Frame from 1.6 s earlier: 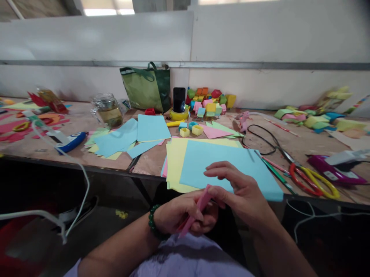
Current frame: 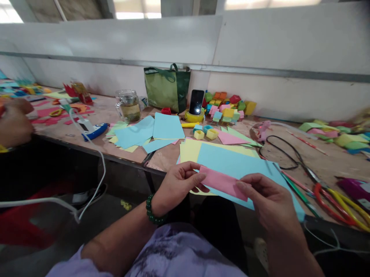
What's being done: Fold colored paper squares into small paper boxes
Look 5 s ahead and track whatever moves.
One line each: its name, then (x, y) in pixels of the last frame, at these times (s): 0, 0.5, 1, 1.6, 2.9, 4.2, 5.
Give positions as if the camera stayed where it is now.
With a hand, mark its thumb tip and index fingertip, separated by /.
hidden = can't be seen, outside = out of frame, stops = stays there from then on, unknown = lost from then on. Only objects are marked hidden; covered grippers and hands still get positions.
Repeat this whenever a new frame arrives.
pink folded paper: (223, 183) (213, 169) (210, 172) (210, 173) (213, 173) (210, 170) (208, 166)
left hand: (210, 174)/(207, 174) (196, 165)/(200, 165) (203, 191)/(201, 179) (210, 202)/(205, 172) (206, 177)/(202, 175) (226, 203)/(228, 183) (216, 208)/(213, 177)
right hand: (236, 182)/(241, 184) (229, 172)/(228, 170) (226, 176)/(218, 178) (203, 169)/(211, 171) (224, 163)/(232, 172) (222, 171)/(222, 173) (212, 172)/(219, 171)

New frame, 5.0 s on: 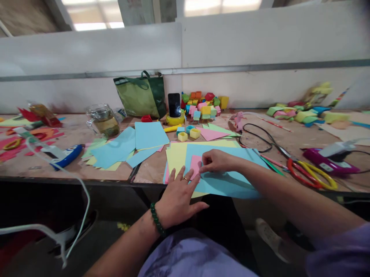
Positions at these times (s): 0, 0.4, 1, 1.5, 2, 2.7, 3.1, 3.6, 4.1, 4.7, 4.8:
pink folded paper: (195, 166) (196, 167) (199, 172) (200, 171) (200, 175) (200, 173) (200, 171) (201, 168) (199, 164) stops
left hand: (210, 207)/(202, 176) (208, 207)/(202, 182) (197, 183)/(196, 167) (189, 180)/(197, 164) (192, 185)/(193, 188) (194, 183)/(194, 177) (192, 178)/(198, 174) (194, 178)/(198, 174) (190, 164)/(194, 158) (189, 171)/(194, 173) (188, 174)/(198, 173)
right hand: (200, 171)/(207, 168) (199, 161)/(205, 155) (204, 162)/(207, 162) (218, 180)/(216, 183) (216, 174)/(210, 169) (206, 167)/(205, 167) (206, 164)/(205, 165) (207, 160)/(205, 162) (210, 164)/(211, 156) (213, 167)/(211, 162) (208, 167)/(210, 157)

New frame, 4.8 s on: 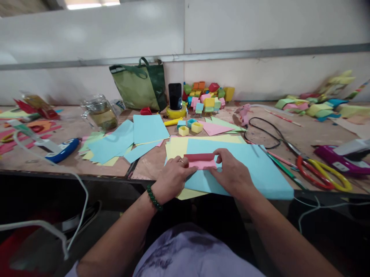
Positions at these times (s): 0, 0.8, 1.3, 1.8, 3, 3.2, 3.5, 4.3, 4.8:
pink folded paper: (201, 162) (198, 160) (213, 164) (200, 172) (202, 164) (204, 165) (207, 166) (207, 165) (204, 162)
left hand: (188, 171)/(199, 170) (186, 172)/(192, 169) (200, 171)/(205, 175) (182, 170)/(190, 178) (207, 192)/(200, 175) (195, 183)/(192, 176) (197, 170)/(194, 171) (200, 173)/(200, 161) (202, 169)/(204, 162)
right hand: (209, 164)/(212, 154) (211, 158)/(210, 161) (222, 167)/(220, 157) (226, 164)/(209, 137) (215, 174)/(206, 173) (226, 174)/(214, 174) (228, 176)/(215, 174) (216, 172)/(214, 163) (213, 167)/(212, 171)

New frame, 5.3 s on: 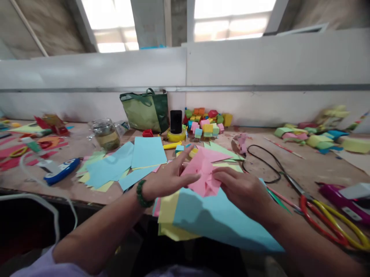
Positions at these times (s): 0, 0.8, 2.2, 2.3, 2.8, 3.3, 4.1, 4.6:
pink folded paper: (204, 172) (204, 163) (202, 154) (203, 154) (203, 155) (200, 159) stops
left hand: (196, 175)/(193, 145) (191, 173)/(199, 157) (196, 160)/(194, 158) (197, 160)/(194, 159) (197, 163)/(198, 163) (198, 160)/(198, 164) (197, 157)/(198, 162) (197, 160)/(197, 161)
right hand: (222, 179)/(212, 179) (214, 166)/(204, 165) (208, 164)/(206, 162) (207, 164)/(207, 164) (207, 168)/(205, 156) (207, 161)/(208, 163) (205, 162)/(217, 147) (205, 163)/(206, 165)

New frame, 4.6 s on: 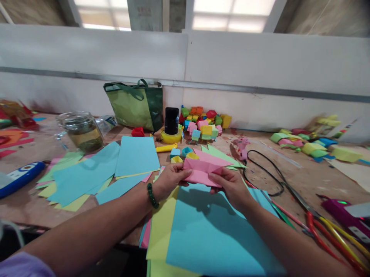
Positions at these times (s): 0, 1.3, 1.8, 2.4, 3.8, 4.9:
pink folded paper: (203, 172) (196, 176) (200, 194) (205, 193) (207, 197) (205, 197)
left hand: (198, 171)/(197, 170) (196, 168)/(194, 172) (201, 186)/(199, 193) (203, 189)/(206, 196) (203, 189)/(205, 197) (203, 188)/(212, 188)
right hand: (208, 175)/(207, 176) (203, 191)/(195, 188) (206, 181)/(206, 185) (208, 184)/(209, 186) (206, 187)/(208, 191) (206, 190)/(208, 192)

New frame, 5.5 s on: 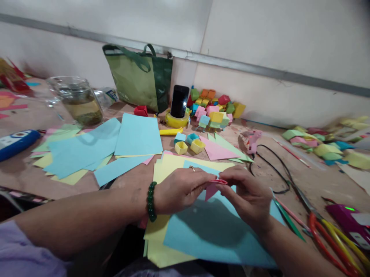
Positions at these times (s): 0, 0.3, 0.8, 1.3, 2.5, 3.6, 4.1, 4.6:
pink folded paper: (213, 188) (214, 191) (214, 192) (208, 195) (208, 207) (208, 174) (202, 172) (211, 185)
left hand: (210, 184)/(221, 185) (212, 185)/(223, 185) (215, 182)/(220, 183) (214, 184)/(213, 194) (212, 189)/(209, 195) (209, 176)/(210, 153) (217, 176)/(221, 176) (225, 200)/(218, 209)
right hand: (218, 185)/(218, 180) (220, 186)/(219, 185) (219, 182)/(221, 184) (217, 182)/(218, 185) (213, 175)/(216, 182) (222, 175)/(223, 178) (212, 180)/(213, 186) (220, 180)/(219, 174)

